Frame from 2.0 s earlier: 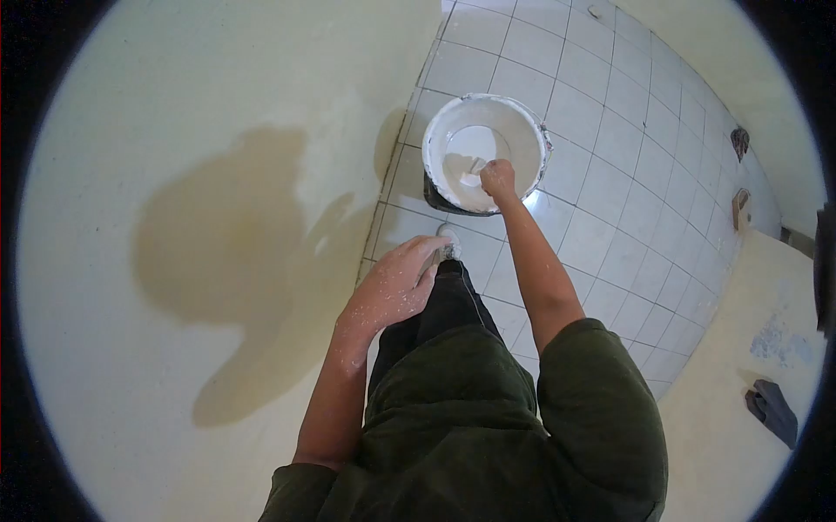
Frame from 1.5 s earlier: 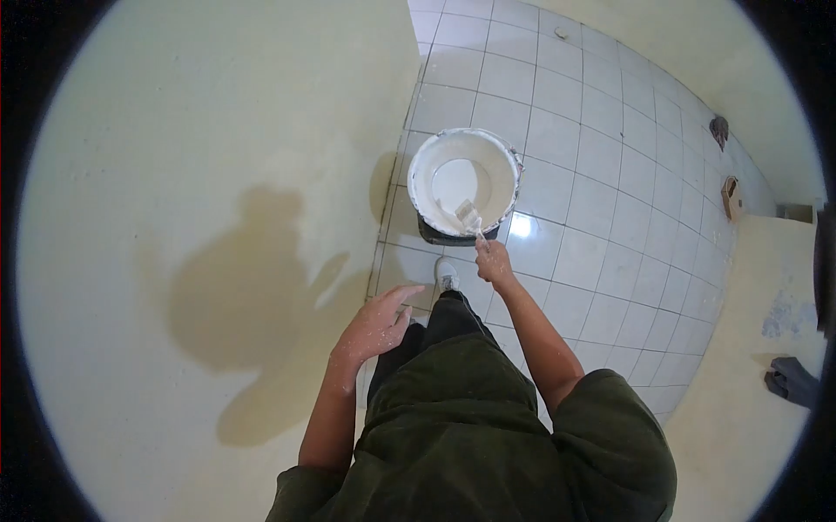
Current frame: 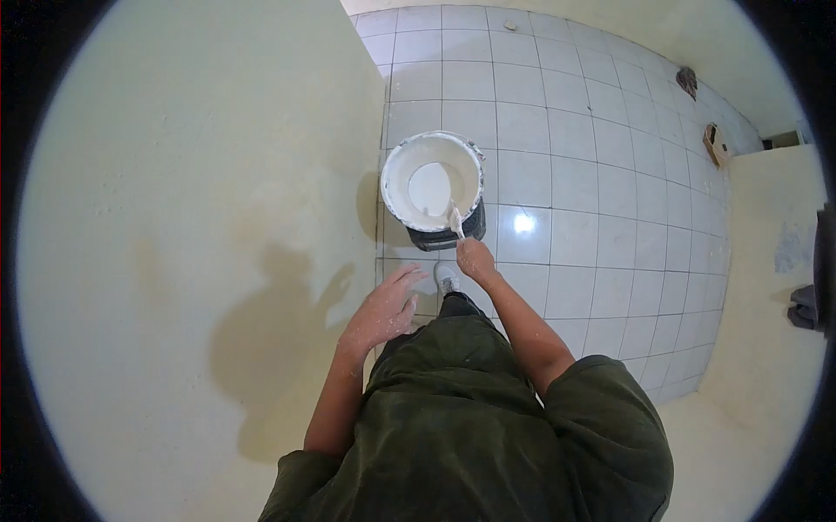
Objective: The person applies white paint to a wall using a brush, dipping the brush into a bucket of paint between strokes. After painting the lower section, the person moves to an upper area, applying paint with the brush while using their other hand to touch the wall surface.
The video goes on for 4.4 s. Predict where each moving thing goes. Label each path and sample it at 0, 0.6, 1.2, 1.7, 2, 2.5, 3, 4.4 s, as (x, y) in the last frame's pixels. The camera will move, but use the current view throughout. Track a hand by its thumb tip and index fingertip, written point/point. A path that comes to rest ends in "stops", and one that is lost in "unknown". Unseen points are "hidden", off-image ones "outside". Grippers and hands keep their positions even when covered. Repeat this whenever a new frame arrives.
paintbrush: (457, 226) (456, 221) (430, 215) (319, 307) (278, 423) outside hidden hidden
left hand: (412, 301)/(425, 276) (415, 302)/(425, 275) (396, 322)/(404, 293) (364, 409)/(357, 385) (363, 484)/(344, 472) outside unknown
right hand: (456, 243)/(462, 251) (457, 240)/(464, 249) (434, 233)/(441, 249) (337, 323)/(351, 336) (312, 434)/(324, 439) outside/(254, 521) unknown

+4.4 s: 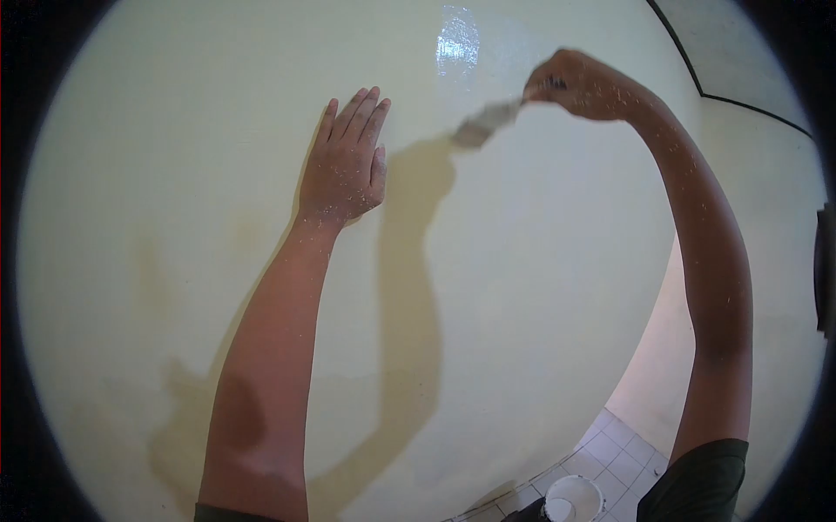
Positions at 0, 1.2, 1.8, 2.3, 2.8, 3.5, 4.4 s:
paintbrush: (500, 115) (487, 220) (490, 124) (489, 61) (498, 206) (515, 38) (520, 57)
right hand: (527, 99)/(529, 96) (509, 207)/(510, 204) outside/(514, 7) (527, 82)/(522, 78) (541, 219)/(547, 221) (541, 16)/(540, 13) (542, 56)/(538, 54)

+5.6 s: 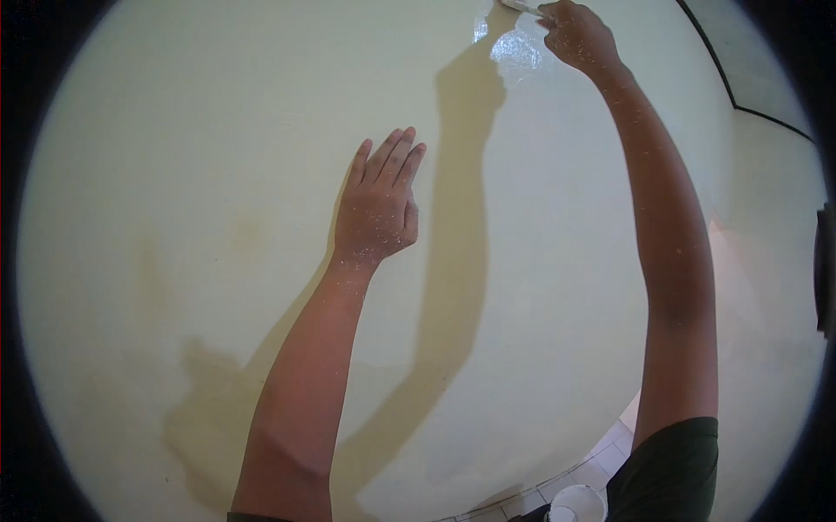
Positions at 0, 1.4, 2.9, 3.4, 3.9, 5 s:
paintbrush: (521, 7) (530, 21) (525, 151) outside (507, 97) (508, 9)
right hand: (553, 17)/(547, 7) (578, 40)/(565, 31) (565, 133)/(552, 120) outside (533, 103)/(526, 98) (538, 15)/(532, 20)

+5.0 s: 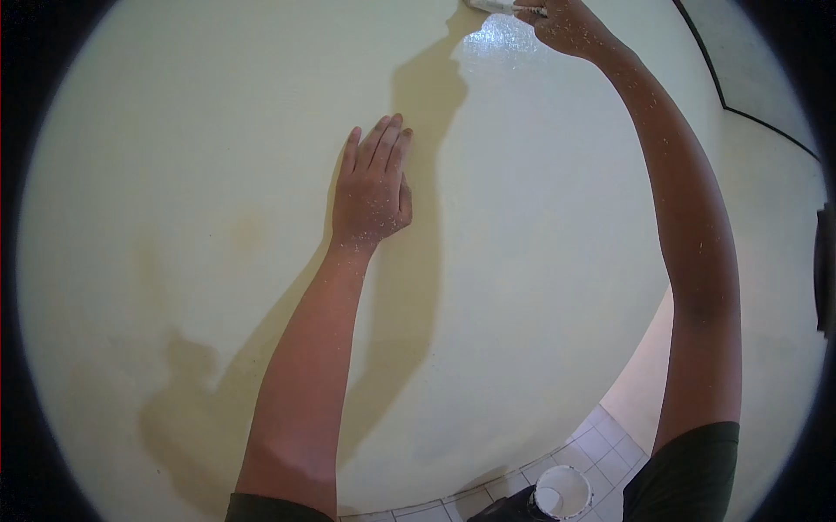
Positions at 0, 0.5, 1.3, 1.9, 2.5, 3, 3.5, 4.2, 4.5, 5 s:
paintbrush: (500, 7) (502, 176) (511, 165) (495, 160) (507, 141) (507, 94) (500, 233) (511, 83) (561, 66) (506, 68)
left hand: (393, 176)/(406, 129) (394, 175)/(407, 130) (392, 179)/(408, 133) (391, 114)/(417, 85) (379, 275)/(401, 241) (405, 172)/(429, 133) stops
right hand: (529, 13)/(524, 17) (535, 157)/(521, 160) (539, 149)/(533, 137) (530, 146)/(529, 142) (564, 164)/(550, 145) (543, 118)/(538, 105) (531, 224)/(527, 219) (555, 91)/(553, 82) (571, 84)/(567, 71) (549, 78)/(540, 65)

